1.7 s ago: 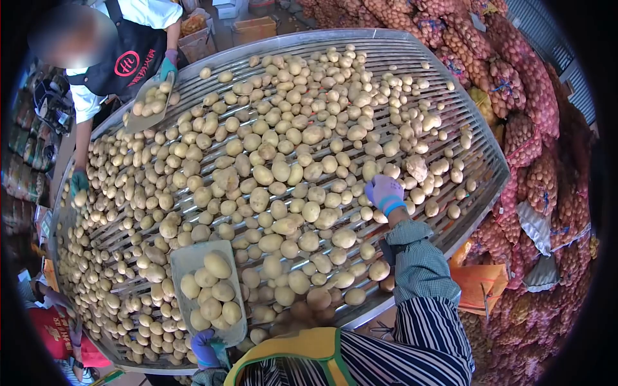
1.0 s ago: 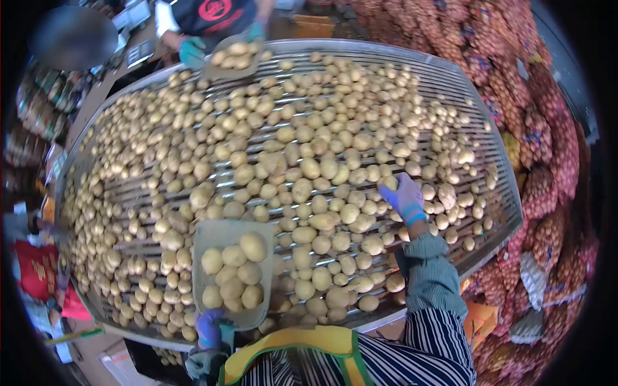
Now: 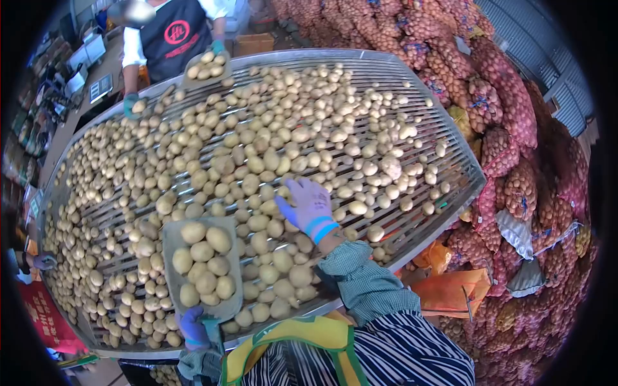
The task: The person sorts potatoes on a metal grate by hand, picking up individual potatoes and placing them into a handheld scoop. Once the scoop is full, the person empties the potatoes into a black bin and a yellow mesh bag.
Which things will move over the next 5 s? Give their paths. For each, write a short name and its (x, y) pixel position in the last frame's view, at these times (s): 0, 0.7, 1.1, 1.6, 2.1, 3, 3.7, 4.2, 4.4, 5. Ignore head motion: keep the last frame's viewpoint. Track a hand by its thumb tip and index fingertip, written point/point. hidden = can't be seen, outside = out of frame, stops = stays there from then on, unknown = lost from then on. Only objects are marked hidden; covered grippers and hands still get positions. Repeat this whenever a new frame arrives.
gray scoop with teal handle: (203, 267) (295, 212) (296, 212) (302, 209) (313, 199) (307, 202) (308, 204) (312, 200) (311, 201) (304, 205)
oval yellow potato: (219, 239) (307, 188) (306, 192) (314, 187) (330, 174) (323, 177) (322, 180) (330, 172) (327, 174) (319, 179)
large oblong potato: hidden hidden hidden (389, 140) (376, 163) (318, 210) (317, 214) (329, 202) (331, 201) (314, 215)
round yellow potato: hidden hidden hidden hidden hidden (385, 153) (372, 141) (339, 149) (308, 167) (323, 197)
left hand: (198, 310)/(190, 295) (294, 257)/(293, 252) (295, 248)/(292, 243) (300, 248)/(294, 241) (304, 237)/(295, 224) (300, 241)/(290, 228) (302, 239)/(293, 228) (301, 237)/(294, 225) (302, 237)/(295, 225) (294, 243)/(288, 234)
right hand: (276, 202)/(286, 186) (383, 159)/(386, 152) (398, 129)/(405, 121) (383, 144)/(391, 135) (369, 156)/(364, 148) (383, 160)/(387, 152) (374, 133)/(367, 133) (342, 141)/(329, 143) (304, 174)/(302, 154) (394, 184)/(399, 178)

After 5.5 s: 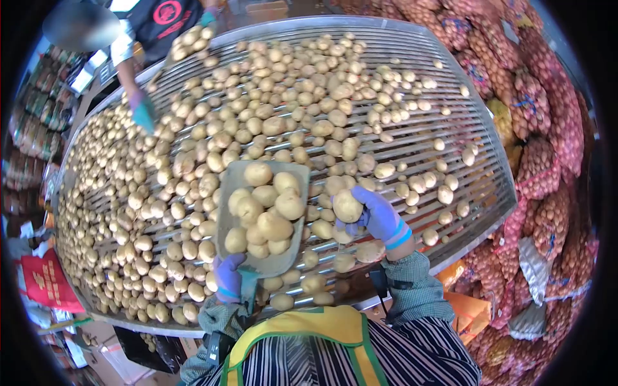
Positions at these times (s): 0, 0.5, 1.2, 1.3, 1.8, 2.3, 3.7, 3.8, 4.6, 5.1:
gray scoop with teal handle: (263, 216) (264, 211) (248, 218) (246, 219) (258, 218) (264, 208) (238, 220) (239, 222) (263, 222) (263, 216)
oval yellow potato: (286, 183) (288, 183) (270, 190) (269, 190) (280, 187) (289, 180) (259, 192) (259, 194) (284, 200) (286, 186)
large oblong potato: (274, 226) (265, 228) (254, 231) (252, 232) (267, 228) hidden (243, 234) (244, 235) (272, 244) (276, 229)
round yellow potato: (290, 206) (294, 202) (269, 211) (267, 213) (281, 209) (293, 200) (256, 214) (257, 217) (286, 224) (289, 208)
round yellow potato: (348, 206) (292, 235) (236, 261) (236, 261) (245, 260) hidden hidden hidden hidden hidden
oval yellow potato: hidden hidden (443, 195) (437, 197) (385, 190) hidden (227, 263) (228, 264) (250, 267) (251, 259)
round yellow potato: hidden hidden hidden hidden hidden hidden hidden hidden (466, 148) (377, 142)
left hand: (240, 258)/(239, 242) (241, 255)/(241, 239) (230, 263)/(232, 255) (230, 263)/(230, 255) (232, 255)/(238, 249) (237, 251)/(236, 239) (218, 262)/(220, 256) (221, 263)/(222, 258) (241, 263)/(234, 243) (244, 256)/(238, 236)
right hand: (356, 189)/(336, 203) (245, 266)/(240, 244) (443, 177)/(453, 174) (438, 181)/(445, 177) (397, 177)/(373, 177) (230, 250)/(224, 232) (452, 186)/(452, 186) (463, 168)/(462, 171) (460, 150)/(467, 141) (372, 125)/(367, 113)

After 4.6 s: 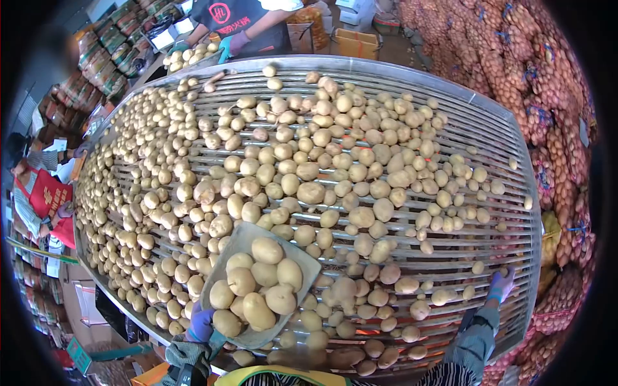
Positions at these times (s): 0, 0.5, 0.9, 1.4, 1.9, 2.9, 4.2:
gray scoop with teal handle: (259, 287) (258, 287) (253, 291) (250, 287) (245, 297) (255, 288) (128, 247)
oval yellow potato: (290, 274) (293, 270) (289, 275) hidden hidden (294, 275) (138, 223)
large oblong potato: (258, 311) (265, 304) (268, 303) (273, 306) (270, 309) (265, 313) (138, 253)
round yellow potato: (281, 299) (287, 293) (288, 295) hidden hidden (288, 298) (142, 239)
oval yellow potato: (227, 322) (230, 319) (233, 318) (241, 317) (240, 319) (230, 324) (128, 277)
round yellow potato: (503, 273) (410, 266) (314, 310) (226, 310) (225, 219) hidden hidden
left hand: (220, 315)/(222, 294) (224, 314)/(227, 293) (219, 310)/(227, 294) (225, 308)/(231, 293) (226, 309)/(230, 290) (221, 309)/(221, 288) (120, 275)/(123, 260)
right hand: (497, 273)/(508, 265) (414, 247)/(416, 225) (331, 288)/(306, 268) (215, 303)/(227, 265) (219, 246)/(229, 231) (375, 182)/(397, 167) (200, 201)/(212, 193)

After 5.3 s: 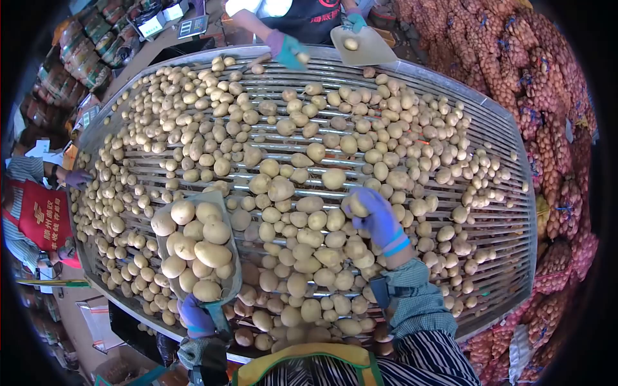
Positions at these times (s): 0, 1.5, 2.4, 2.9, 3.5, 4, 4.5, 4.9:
large oblong potato: (212, 254) (218, 262) (223, 267) (218, 267) (211, 264) (217, 268) (224, 265) (226, 266)
round yellow potato: (216, 232) hidden (229, 249) (226, 246) (216, 242) (223, 246) (230, 243) (232, 245)
pale yellow potato: (359, 205) (183, 243) (211, 227) (205, 227) (194, 227) (200, 228) (209, 225) (213, 225)
left hand: (207, 296)/(204, 288) (190, 293)/(189, 281) (188, 293)/(189, 278) (191, 295)/(192, 282) (187, 295)/(191, 289) (191, 295)/(195, 291) (201, 298)/(201, 290) (202, 300)/(198, 291)
right hand: (360, 197)/(350, 196) (189, 256)/(179, 223) (213, 314)/(213, 290) (307, 268)/(322, 248) (313, 210)/(324, 197) (373, 190)/(395, 171) (323, 220)/(337, 209) (318, 225)/(324, 215)

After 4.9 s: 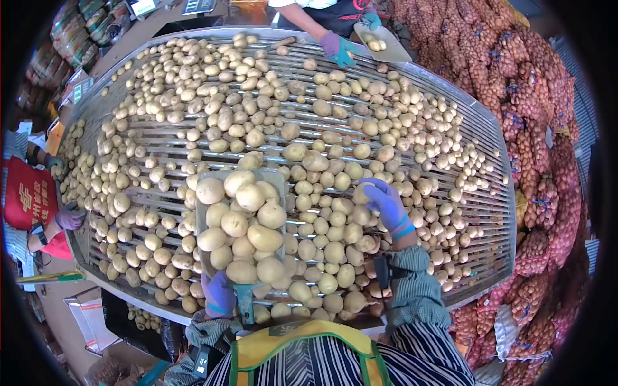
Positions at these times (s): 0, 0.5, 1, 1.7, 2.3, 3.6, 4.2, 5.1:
blemished yellow potato: (363, 194) (350, 213) (290, 218) hidden hidden hidden hidden hidden
large oval potato: hidden hidden hidden hidden hidden (348, 302) (347, 276) (302, 254)
left hand: (238, 278)/(233, 268) (234, 272)/(234, 265) (228, 271)/(225, 258) (231, 270)/(229, 257) (231, 275)/(229, 267) (229, 267)/(222, 252) (227, 272)/(227, 260) (223, 269)/(223, 254)
right hand: (362, 192)/(359, 185) (365, 199)/(339, 190) (283, 226)/(275, 198) (343, 253)/(365, 227) (345, 165)/(358, 154) (334, 315)/(354, 291) (338, 282)/(354, 268) (306, 269)/(301, 235)

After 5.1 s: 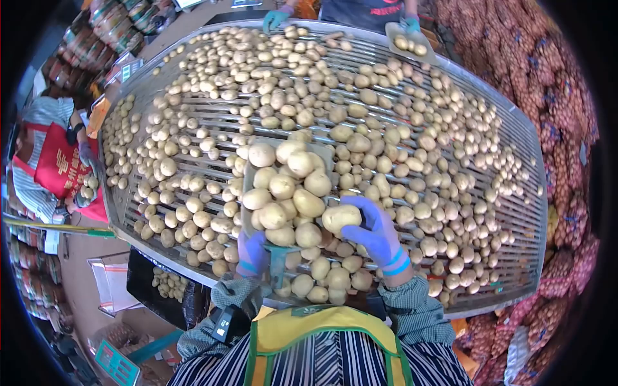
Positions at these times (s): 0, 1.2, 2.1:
right hand: (343, 234)/(342, 201) (354, 240)/(366, 216) (342, 266)/(350, 251)

